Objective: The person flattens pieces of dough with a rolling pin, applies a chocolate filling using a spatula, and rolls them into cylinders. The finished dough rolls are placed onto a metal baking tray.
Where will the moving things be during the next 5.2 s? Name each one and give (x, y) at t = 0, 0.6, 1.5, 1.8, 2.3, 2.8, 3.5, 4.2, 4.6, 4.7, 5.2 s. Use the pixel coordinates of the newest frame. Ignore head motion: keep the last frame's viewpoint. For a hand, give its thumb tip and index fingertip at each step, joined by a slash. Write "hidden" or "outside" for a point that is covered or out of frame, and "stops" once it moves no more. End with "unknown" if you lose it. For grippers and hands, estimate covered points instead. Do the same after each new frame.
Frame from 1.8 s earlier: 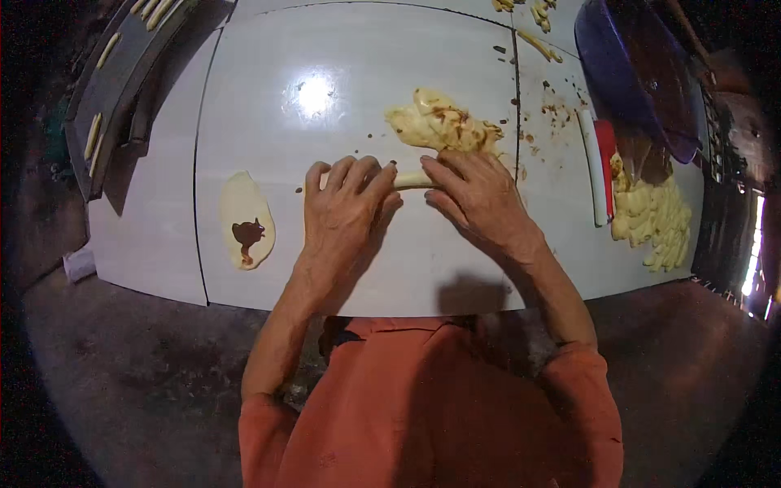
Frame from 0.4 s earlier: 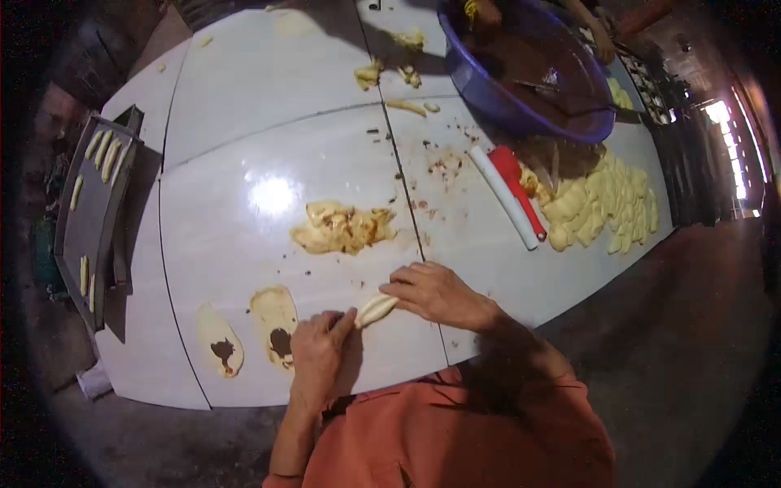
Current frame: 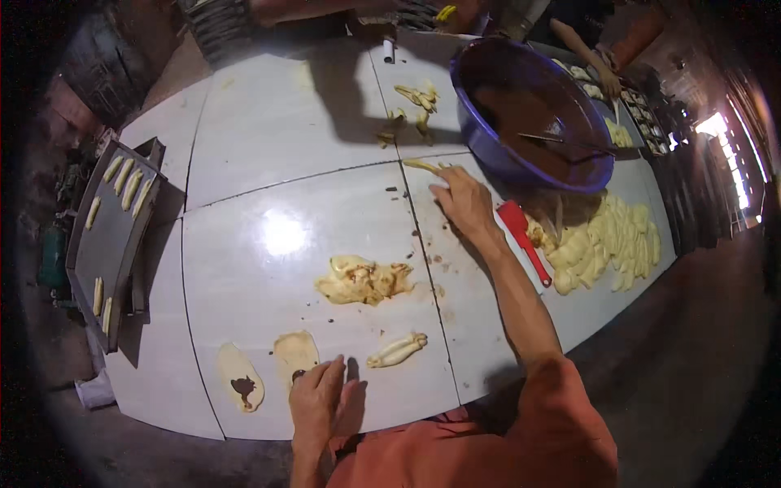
yellow banana strip: (423, 165) (399, 197) (310, 376) (311, 386) (315, 382) (319, 384) hidden hidden hidden hidden hidden
left hand: (351, 381)/(342, 355) (324, 368)/(310, 346) (275, 393)/(269, 385) (253, 392)/(247, 382) (293, 407)/(289, 401) (315, 405)/(315, 396) (295, 390)/(296, 371) (293, 382)/(289, 372) (291, 376)/(288, 367) (287, 376)/(286, 366) (306, 365)/(294, 332)
right hand: (432, 189)/(434, 176) (408, 201)/(411, 194) (316, 379)/(315, 369) (313, 385)/(313, 377) (329, 382)/(323, 371) (341, 400)/(336, 391) (329, 393)/(322, 366) (333, 371)/(333, 359) (330, 369)/(333, 360) (332, 364)/(333, 356) (311, 362)/(304, 326)

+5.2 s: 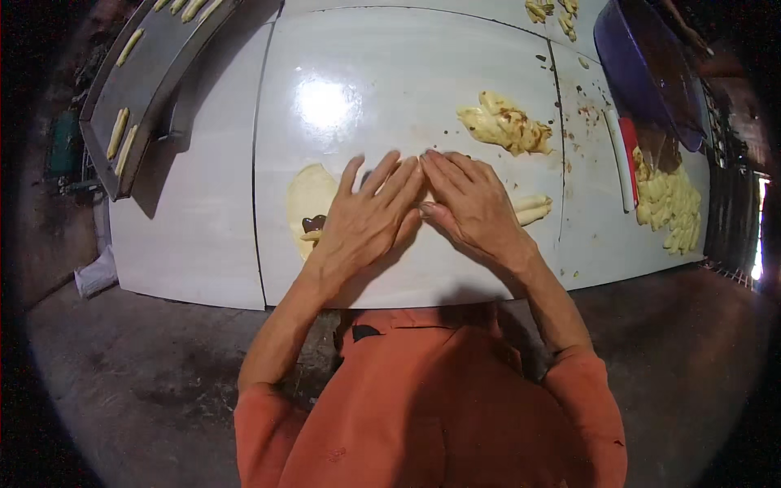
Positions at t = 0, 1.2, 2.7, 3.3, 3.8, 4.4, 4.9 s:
brown-stained dough piece with chocolate filling: (422, 195) (413, 183) (416, 147) (421, 181) (370, 267) (336, 257) (336, 257)
pale dough piece with chocolate filling: (311, 207) (311, 207) (311, 207) (311, 207) (311, 207) (296, 215) (303, 215)
left hand: (411, 210)/(409, 164) (391, 216)/(399, 195) (387, 164)/(392, 144) (394, 204)/(399, 186) (339, 277)/(329, 260) (329, 260)/(322, 249) (333, 269)/(324, 250)
right hand: (427, 205)/(429, 158) (440, 210)/(443, 196) (450, 165)/(436, 137) (453, 198)/(443, 179) (401, 262)/(390, 237) (337, 260)/(328, 234) (358, 254)/(352, 242)

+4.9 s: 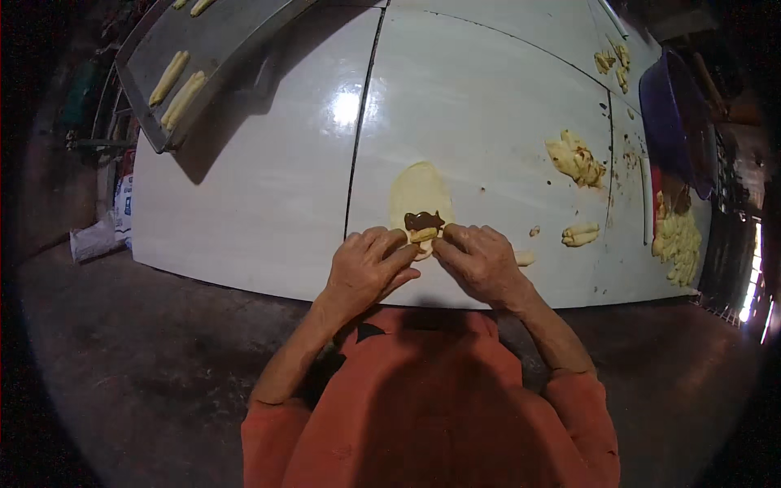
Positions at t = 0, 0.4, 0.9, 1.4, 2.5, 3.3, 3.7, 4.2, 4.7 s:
pale dough piece with chocolate filling: (421, 210) (421, 206) (421, 200) (424, 195) (422, 187) (418, 169) (423, 160) (477, 200) (505, 250)
left hand: (415, 268)/(413, 247) (392, 227)/(386, 216) (405, 239)/(409, 216) (392, 224)/(396, 203) (389, 215)/(401, 190) (399, 180)/(401, 153) (403, 173)/(402, 141) (461, 207)/(454, 190) (480, 267)/(489, 244)
right hand: (441, 255)/(440, 243) (458, 224)/(457, 212) (443, 235)/(444, 214) (456, 207)/(465, 198) (449, 213)/(448, 199) (440, 183)/(439, 157) (446, 169)/(441, 138) (504, 200)/(496, 187) (517, 264)/(516, 241)

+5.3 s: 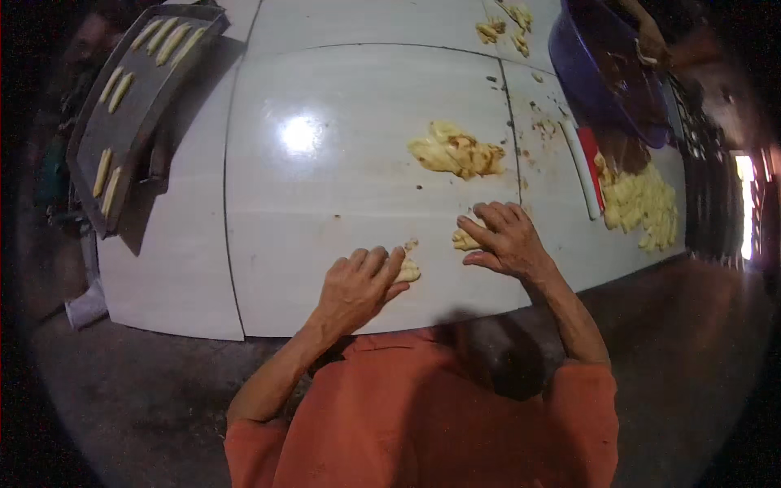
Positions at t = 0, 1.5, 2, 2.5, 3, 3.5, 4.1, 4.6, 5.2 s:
pale filled dough roll (paired): (473, 235) (143, 166) (82, 135) (100, 137) (94, 137) (89, 141) stops
brown-stained dough piece with chocolate filling: (406, 274) (117, 143) (104, 156) (104, 156) (104, 156) (109, 154) (97, 157) stops
pale dough piece with chocolate filling: (406, 267) (117, 137) (104, 153) (104, 153) (104, 153) (107, 150) (93, 155) stops
left hand: (404, 287)/(399, 251) (120, 138)/(116, 136) (90, 170)/(80, 159) (103, 144)/(98, 141) (95, 150)/(94, 145) (105, 160)/(106, 160) (84, 202)/(75, 185) (151, 259)/(150, 247) (430, 178)/(432, 148)
right hand: (468, 258)/(468, 216) (139, 168)/(157, 165) (87, 142)/(89, 126) (112, 120)/(106, 116) (107, 117)/(101, 115) (126, 129)/(120, 129) (189, 166)/(195, 145) (351, 259)/(367, 237) (480, 168)/(495, 144)

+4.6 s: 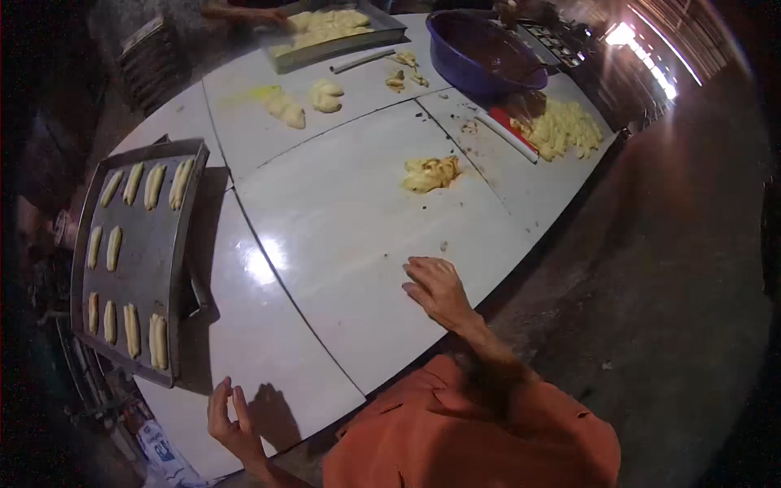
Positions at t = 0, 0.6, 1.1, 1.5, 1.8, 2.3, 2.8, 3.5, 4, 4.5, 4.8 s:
small pale dough portion: hidden hidden hidden hidden hidden hidden hidden (446, 144) (446, 152) (473, 112) (434, 130)
left hand: (232, 387)/(225, 377) (424, 199)/(414, 180) (437, 187)/(428, 167) (429, 181)/(435, 176) (442, 177)/(441, 167) (396, 179)/(380, 176) (427, 175)/(410, 168) (432, 176)/(419, 171) (449, 169)/(432, 166) (443, 166)/(435, 167) (428, 152)/(406, 145)
right hand: (407, 285)/(408, 263) (445, 178)/(444, 157) (447, 173)/(439, 164) (451, 171)/(449, 169) (533, 138)/(525, 137) (452, 153)/(451, 146) (421, 159)/(411, 150) (447, 156)/(435, 147) (449, 162)/(438, 154) (474, 123)/(466, 111) (445, 123)/(433, 112)

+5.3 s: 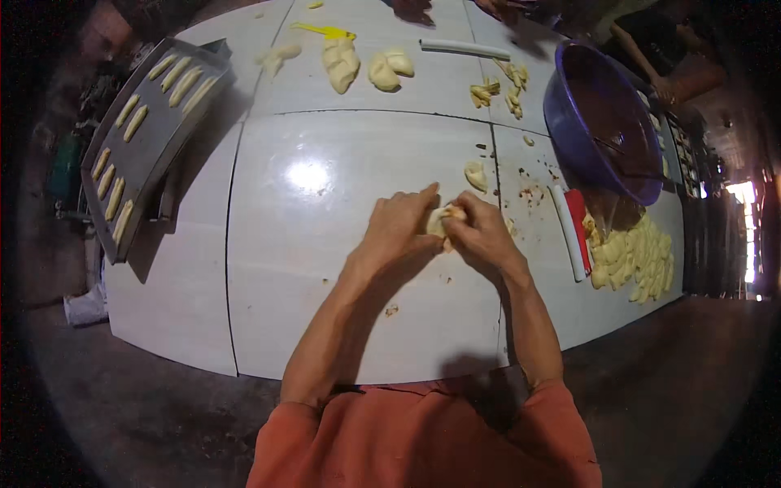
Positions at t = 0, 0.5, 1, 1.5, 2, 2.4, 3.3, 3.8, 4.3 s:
chocolate-streaked dough lump: (439, 223) (439, 226) (417, 224) (318, 232) (216, 341) (289, 335) (309, 310) (312, 306) (303, 307)
rounded pale dough portion: hidden (464, 229) (568, 232) (435, 186) stops
left hand: (439, 235)/(435, 183) (441, 228)/(434, 213) (420, 221)/(413, 216) (315, 223)/(321, 215) (196, 335)/(205, 320) (283, 336)/(269, 301) (315, 350)/(304, 314) (311, 343)/(297, 300) (309, 346)/(295, 305)
right hand: (450, 213)/(455, 204) (456, 230)/(458, 220) (587, 222)/(565, 198) (420, 286)/(434, 246) (298, 382)/(282, 336) (356, 337)/(369, 294) (316, 320)/(309, 299) (313, 347)/(312, 309) (538, 254)/(557, 240)

